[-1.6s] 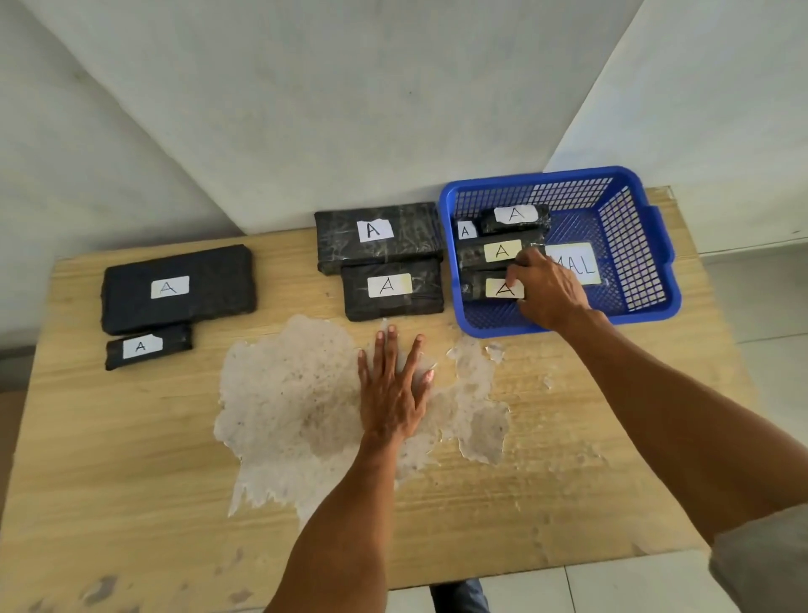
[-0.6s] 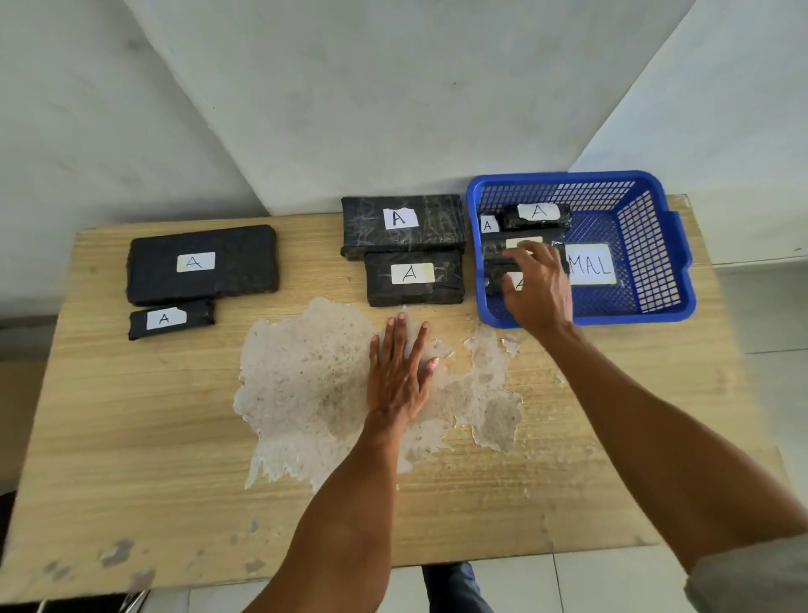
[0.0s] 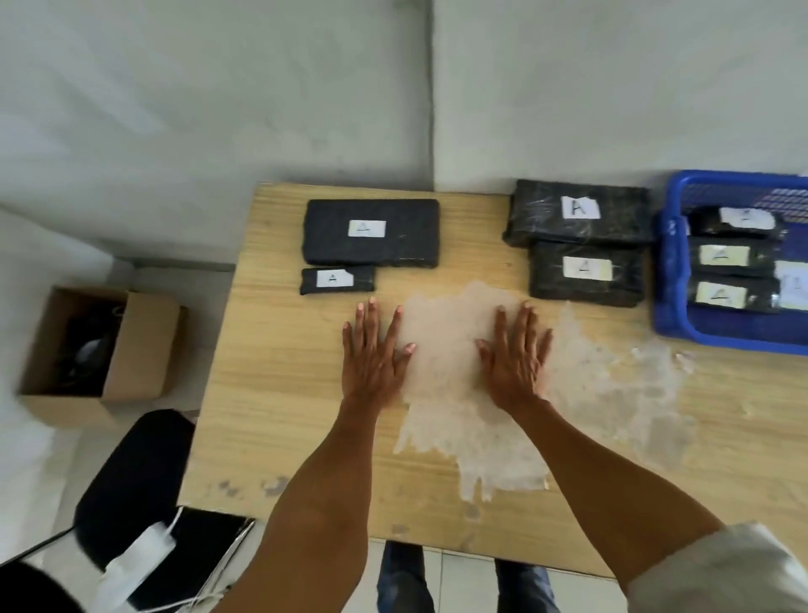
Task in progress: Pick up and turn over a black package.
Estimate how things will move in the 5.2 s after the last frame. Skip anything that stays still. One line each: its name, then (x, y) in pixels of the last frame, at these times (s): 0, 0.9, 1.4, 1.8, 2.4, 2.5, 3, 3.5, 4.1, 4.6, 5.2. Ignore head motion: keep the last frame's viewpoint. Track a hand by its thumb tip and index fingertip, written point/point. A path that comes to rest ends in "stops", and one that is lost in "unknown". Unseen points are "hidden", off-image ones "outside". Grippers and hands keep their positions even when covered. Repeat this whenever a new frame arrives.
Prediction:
small black package with white A label: (338, 279) (378, 327) (461, 276) (542, 228) (540, 230) (541, 227) (576, 214) (591, 224) (584, 206) (595, 205) (596, 227)
left hand: (407, 346)/(392, 310) (362, 334)/(348, 322) (422, 289)/(407, 271) (488, 253)/(475, 233) (471, 198)/(457, 233) (474, 198)/(460, 225) (515, 181)/(497, 212) (533, 198)/(507, 212) (527, 218)/(515, 193) (522, 191)/(510, 194) (534, 236)/(518, 207)
right hand: (484, 343)/(502, 310) (398, 318)/(410, 304) (506, 275)/(521, 263) (621, 209)/(621, 213) (586, 267)/(624, 218) (589, 266)/(631, 214) (624, 260)/(673, 204) (653, 243)/(688, 202) (663, 211)/(694, 197) (649, 224)/(685, 196) (700, 207)/(709, 218)

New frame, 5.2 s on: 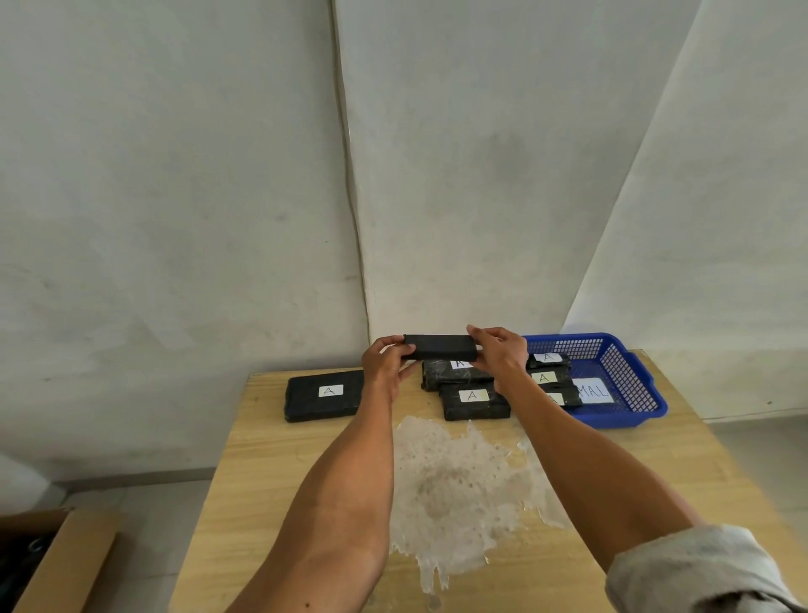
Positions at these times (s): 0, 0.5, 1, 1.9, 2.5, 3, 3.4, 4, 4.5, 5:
left hand: (415, 351)/(406, 341) (412, 350)/(400, 340) (402, 339)/(389, 338) (413, 342)/(404, 338) (408, 334)/(400, 334) (415, 353)/(406, 340) (410, 341)/(404, 338) (441, 329)/(436, 329) (432, 333)/(429, 325) (428, 329)/(415, 323)
right hand: (468, 332)/(476, 337) (461, 333)/(473, 328) (453, 351)/(462, 336) (462, 335)/(469, 334) (460, 331)/(464, 332) (465, 330)/(472, 332) (459, 347)/(469, 337) (447, 358)/(454, 341) (449, 358)/(453, 338) (447, 348)/(456, 330)

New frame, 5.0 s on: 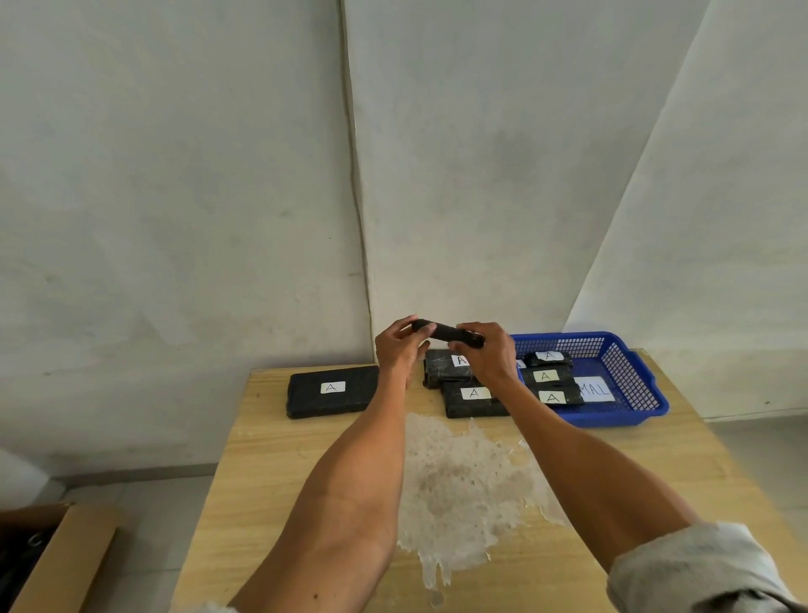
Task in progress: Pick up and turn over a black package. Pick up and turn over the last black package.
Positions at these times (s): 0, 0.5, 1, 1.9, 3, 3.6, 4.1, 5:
small black package with white A label: (447, 332) (438, 330) (440, 338) (467, 421) (485, 422) stops
large flat black package with white A label: (333, 392) (333, 392) (333, 392) (333, 392) (333, 392) (333, 392) (333, 392) (350, 384)
left hand: (433, 325)/(420, 320) (420, 334)/(417, 340) (426, 344)/(422, 350) (452, 434)/(440, 421) (474, 447)/(460, 420) (437, 465)/(426, 441) (342, 440)/(314, 428) (310, 400)/(297, 393)
right hand: (452, 345)/(460, 327) (465, 317)/(465, 313) (458, 329)/(458, 320) (483, 424)/(499, 408) (500, 435)/(507, 418) (477, 465)/(492, 448) (390, 444)/(407, 423) (387, 398)/(401, 384)

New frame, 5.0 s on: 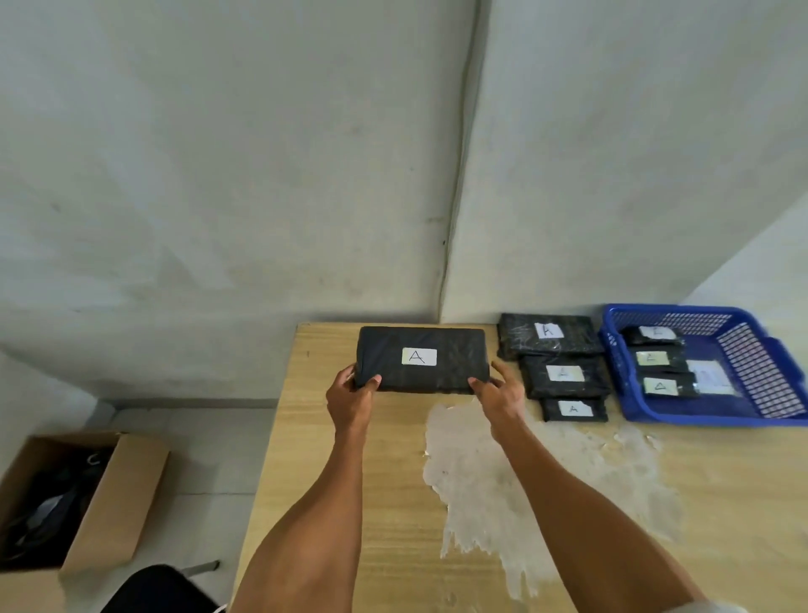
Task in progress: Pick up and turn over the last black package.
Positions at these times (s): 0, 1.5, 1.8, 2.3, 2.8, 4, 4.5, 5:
large flat black package with white A label: (423, 359) (533, 311) (542, 315) (560, 305) (556, 302) (569, 315) (559, 320) (545, 319)
left hand: (380, 380)/(362, 369) (470, 292)/(443, 333) (474, 272)/(454, 319) (516, 300)/(483, 305) (495, 294)/(474, 307) (508, 349)/(488, 315) (497, 312)/(475, 327) (480, 300)/(471, 345)
right hand: (472, 383)/(487, 365) (598, 346)/(635, 319) (650, 291)/(629, 320) (659, 272)/(649, 308) (646, 289)/(646, 299) (672, 283)/(665, 310) (631, 312)/(654, 300) (609, 349)/(638, 296)

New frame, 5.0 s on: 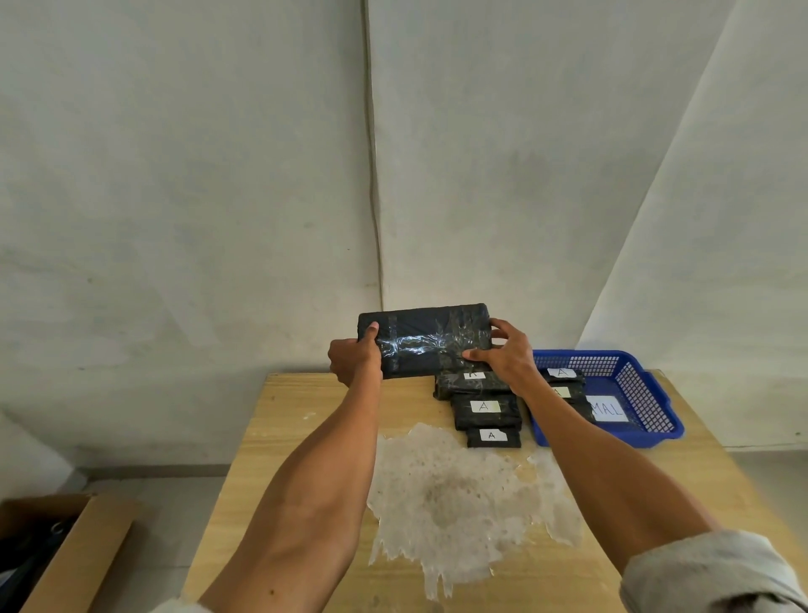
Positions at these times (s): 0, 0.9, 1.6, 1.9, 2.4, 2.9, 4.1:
large flat black package with white A label: (425, 340) (429, 339) (439, 331) (437, 328) (442, 336) (439, 346) (432, 346)
left hand: (375, 324)/(365, 352) (378, 317)/(382, 341) (403, 330)/(385, 327) (388, 325)/(375, 330) (391, 324)/(385, 332) (405, 325)/(398, 329) (409, 315)/(394, 317)
right hand: (464, 356)/(489, 323) (480, 316)/(490, 326) (493, 314)/(499, 320) (480, 323)/(493, 317) (459, 348)/(484, 331) (449, 364)/(440, 334) (440, 346)/(448, 315)

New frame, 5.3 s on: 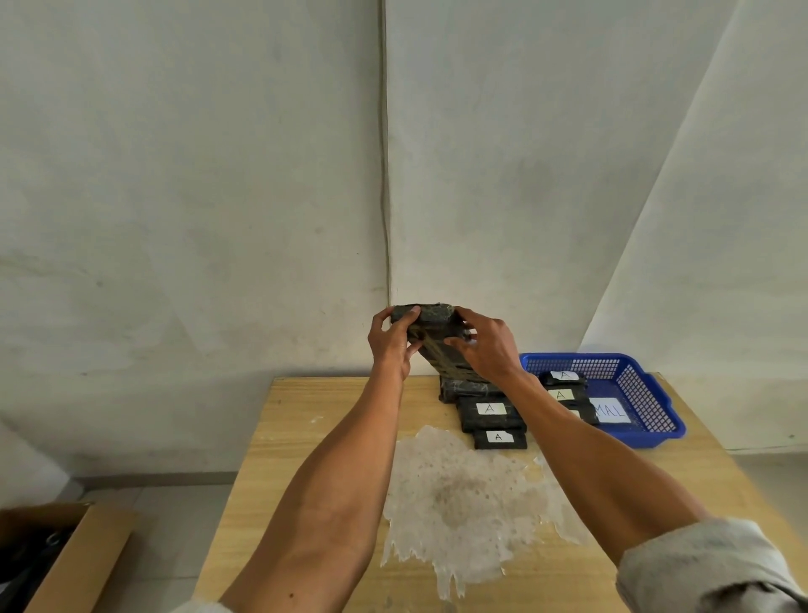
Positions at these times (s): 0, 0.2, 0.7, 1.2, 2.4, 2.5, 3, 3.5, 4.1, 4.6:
large flat black package with white A label: (442, 341) (441, 341) (453, 336) (459, 332) (445, 321) (447, 322) (446, 325) (456, 325) (469, 329) (472, 319)
left hand: (422, 313)/(402, 311) (423, 314)/(404, 310) (448, 312)/(428, 310) (431, 306)/(418, 310) (416, 319)/(392, 323) (417, 319)/(388, 325) (428, 318)/(395, 337) (437, 325)/(432, 333) (462, 313)/(455, 320) (464, 312)/(460, 315)
right hand: (446, 340)/(453, 311) (450, 339)/(455, 313) (456, 334)/(455, 308) (469, 342)/(463, 307) (482, 333)/(499, 303) (482, 333)/(496, 307) (478, 330)/(490, 299) (471, 335)/(482, 301) (478, 331)/(499, 297) (489, 303)/(502, 300)

